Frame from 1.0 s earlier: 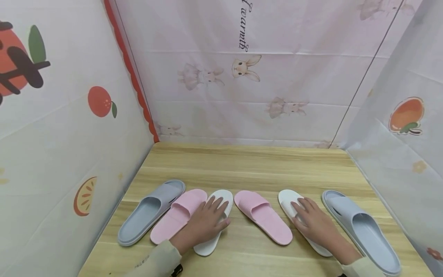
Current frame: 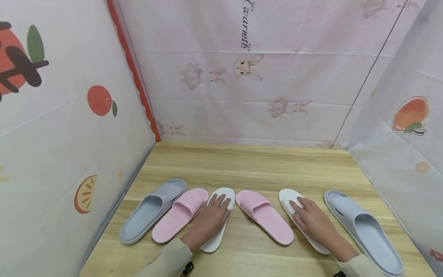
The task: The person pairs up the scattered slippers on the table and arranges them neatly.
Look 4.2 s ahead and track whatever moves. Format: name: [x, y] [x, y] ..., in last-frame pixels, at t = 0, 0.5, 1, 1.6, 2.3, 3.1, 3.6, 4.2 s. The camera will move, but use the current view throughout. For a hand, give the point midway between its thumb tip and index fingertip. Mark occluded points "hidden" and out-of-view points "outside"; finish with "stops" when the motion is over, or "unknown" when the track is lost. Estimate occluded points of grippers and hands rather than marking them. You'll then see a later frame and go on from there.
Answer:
white slipper: [217, 219] [220, 215] [222, 209] [224, 202] [226, 195] [228, 189] [230, 184] [231, 178]
white slipper: [303, 221] [302, 218] [299, 212] [295, 205] [290, 200] [285, 191] [282, 187] [277, 182]
left hand: [227, 204] [229, 200] [230, 193] [232, 186] [234, 180] [235, 174] [236, 171] [238, 166]
right hand: [288, 208] [286, 205] [283, 199] [279, 193] [275, 187] [270, 179] [267, 175] [264, 170]

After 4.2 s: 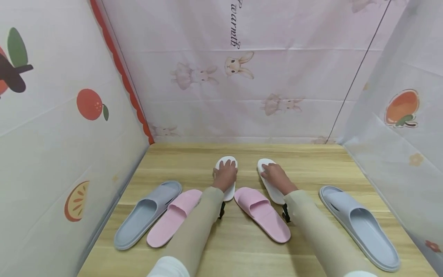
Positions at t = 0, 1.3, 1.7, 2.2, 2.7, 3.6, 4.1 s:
white slipper: [226, 178] [232, 171] [233, 170] [237, 168] stops
white slipper: [272, 181] [263, 171] [261, 170] stops
left hand: [233, 165] [238, 159] [240, 158] [244, 158] [245, 157] [244, 152] [219, 153]
right hand: [259, 169] [250, 162] [249, 160] [248, 161] [248, 158] [249, 157] [245, 155]

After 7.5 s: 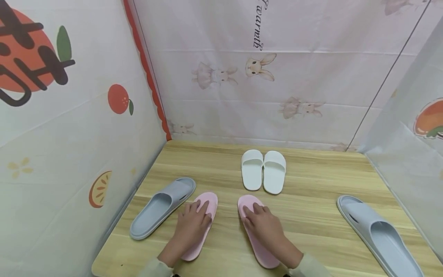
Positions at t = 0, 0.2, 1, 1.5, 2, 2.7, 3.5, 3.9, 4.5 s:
pink slipper: [200, 226] [201, 227] [206, 229] [210, 229] [211, 228] [207, 218] [206, 209] [204, 203] [204, 196]
pink slipper: [258, 231] [256, 232] [246, 232] [241, 231] [240, 230] [234, 221] [230, 212] [227, 206] [225, 199]
left hand: [206, 206] [208, 207] [213, 208] [217, 208] [218, 207] [214, 199] [210, 190] [209, 185] [209, 178]
right hand: [240, 213] [237, 213] [229, 213] [225, 211] [224, 208] [220, 202] [217, 194] [215, 188] [215, 180]

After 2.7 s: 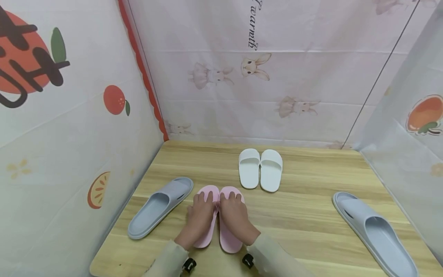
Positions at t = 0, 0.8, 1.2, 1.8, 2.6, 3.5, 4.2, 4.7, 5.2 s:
pink slipper: [205, 216] [203, 207] [202, 201] [201, 195] [201, 186] [201, 177] [203, 173] stops
pink slipper: [231, 219] [227, 210] [224, 205] [222, 197] [222, 188] [221, 180] [221, 175] stops
left hand: [211, 198] [208, 189] [206, 184] [206, 177] [205, 171] [206, 163] [207, 159] [207, 158] [204, 154]
right hand: [217, 200] [215, 192] [212, 187] [213, 179] [214, 171] [213, 163] [213, 159] [213, 159] [214, 152]

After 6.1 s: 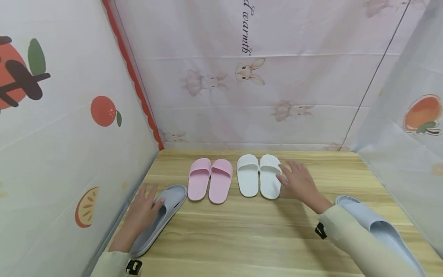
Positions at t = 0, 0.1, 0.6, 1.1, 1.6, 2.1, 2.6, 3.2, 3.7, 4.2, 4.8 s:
gray slipper: [157, 220] [157, 220] [157, 221] [158, 225] [160, 233] [166, 243] [174, 248] [181, 251] [195, 252] [211, 252] [226, 252]
gray slipper: [381, 237] [381, 237] [381, 237] [372, 237] [369, 240] [355, 245] [332, 249] [314, 251] [295, 252] [284, 252] [274, 252]
left hand: [158, 191] [158, 192] [165, 198] [164, 202] [165, 208] [170, 221] [179, 227] [186, 229] [200, 230] [215, 231] [230, 231]
right hand: [276, 171] [283, 172] [330, 191] [353, 208] [353, 214] [341, 222] [323, 227] [301, 230] [284, 231] [271, 231] [260, 231]

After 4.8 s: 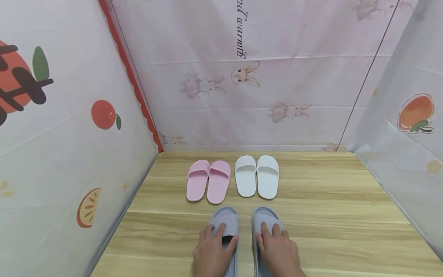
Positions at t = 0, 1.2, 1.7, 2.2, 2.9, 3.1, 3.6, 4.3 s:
gray slipper: [222, 249] [236, 248] [251, 246] [270, 244] [287, 238] [291, 235] [295, 225] [298, 211]
gray slipper: [269, 249] [269, 249] [287, 248] [305, 248] [323, 244] [325, 242] [328, 233] [329, 217]
left hand: [228, 230] [242, 229] [258, 227] [279, 227] [298, 217] [300, 213] [303, 203] [305, 192]
right hand: [256, 230] [256, 231] [272, 230] [291, 230] [311, 222] [314, 218] [318, 209] [319, 194]

